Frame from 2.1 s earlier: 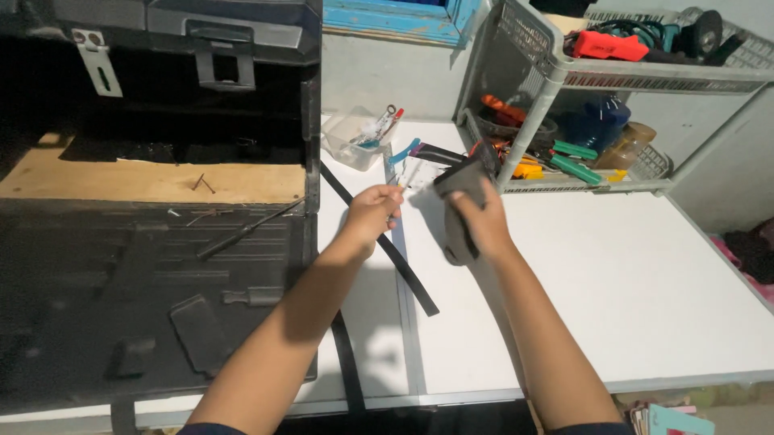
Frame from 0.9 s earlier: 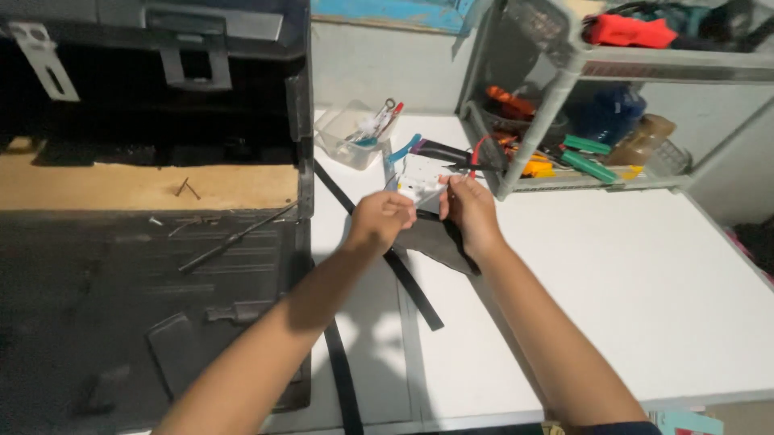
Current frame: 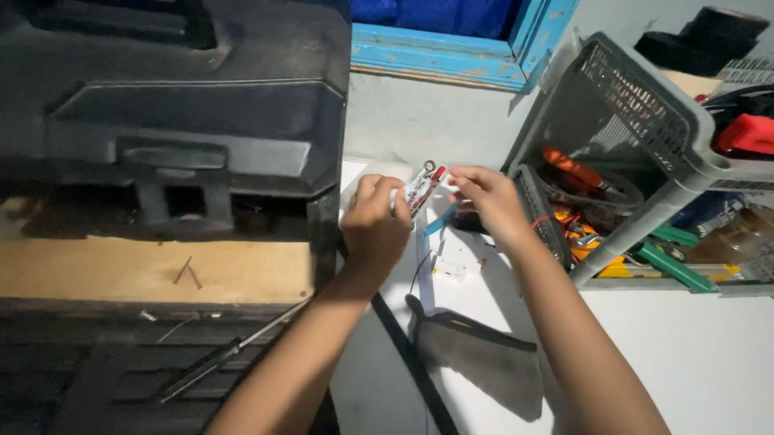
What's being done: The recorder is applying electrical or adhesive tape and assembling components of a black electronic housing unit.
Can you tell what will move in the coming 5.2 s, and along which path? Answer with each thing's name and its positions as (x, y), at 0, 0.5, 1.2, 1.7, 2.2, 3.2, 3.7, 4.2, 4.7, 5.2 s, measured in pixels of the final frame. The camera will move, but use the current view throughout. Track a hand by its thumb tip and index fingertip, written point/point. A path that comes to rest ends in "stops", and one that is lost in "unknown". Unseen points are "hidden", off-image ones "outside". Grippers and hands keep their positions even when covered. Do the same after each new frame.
gray fabric zip pouch: (478, 359) (478, 359) (478, 359) (478, 359) (483, 387) (454, 249) (513, 243) (506, 271) (536, 273) (521, 262)
white circuit breaker with orange switch: (452, 265) (452, 265) (452, 265) (452, 265) (459, 290) (465, 249) (469, 217) (462, 273) (463, 239) (468, 230)
black and purple tool with blue handle: (462, 220) (465, 228) (454, 250) (474, 252) stops
left hand: (399, 193)/(399, 184) (455, 274)/(457, 272) (455, 274)/(449, 277) (446, 317)/(459, 274) (442, 319)/(451, 263) (429, 218)/(453, 244) (473, 234)/(483, 193) (456, 311)/(456, 257) (459, 280)/(471, 205) (470, 263)/(480, 208)
right hand: (460, 179)/(449, 176) (481, 226)/(473, 210) (454, 268)/(439, 237) (473, 375)/(474, 328) (447, 371)/(446, 351) (426, 265)/(458, 237) (502, 224)/(520, 189) (470, 254)/(500, 220) (496, 256)/(530, 216) (497, 251)/(527, 210)

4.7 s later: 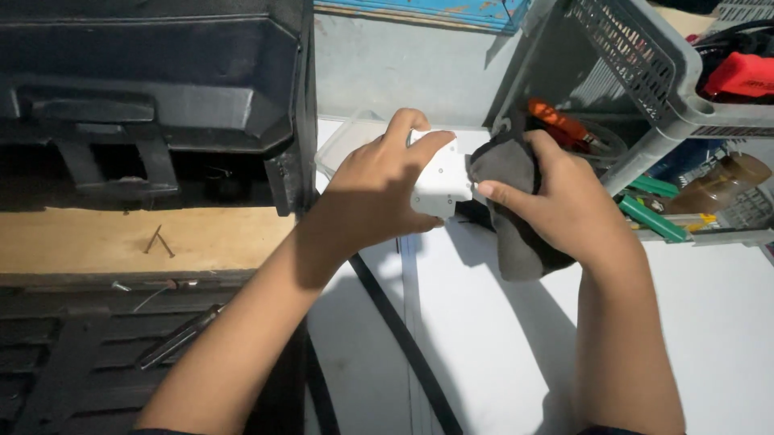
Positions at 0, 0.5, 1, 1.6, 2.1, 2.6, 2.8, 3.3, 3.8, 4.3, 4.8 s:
gray fabric zip pouch: (518, 211) (503, 201) (501, 219) (501, 214) (491, 203) (492, 254) (489, 271) (475, 241) (478, 259) stops
white circuit breaker with orange switch: (440, 175) (446, 163) (464, 182) (461, 171) (459, 146) (437, 201) (430, 239) (432, 254) hidden hidden hidden
left hand: (438, 219)/(449, 136) (448, 201)/(457, 137) (477, 228)/(475, 156) (424, 163)/(480, 133) (449, 206)/(452, 92) (443, 240)/(432, 167) (424, 279)/(416, 229) (436, 269)/(423, 241) (463, 252)/(428, 209) (455, 269)/(439, 224) (451, 266)/(436, 218)
right hand: (476, 194)/(513, 152) (477, 188)/(511, 145) (493, 154)/(483, 130) (461, 213)/(466, 160) (455, 193)/(469, 148) (446, 237)/(444, 184) (443, 264)/(441, 209) (437, 242)/(435, 210) (456, 259)/(463, 227) (464, 258)/(472, 229) (463, 258)/(470, 230)

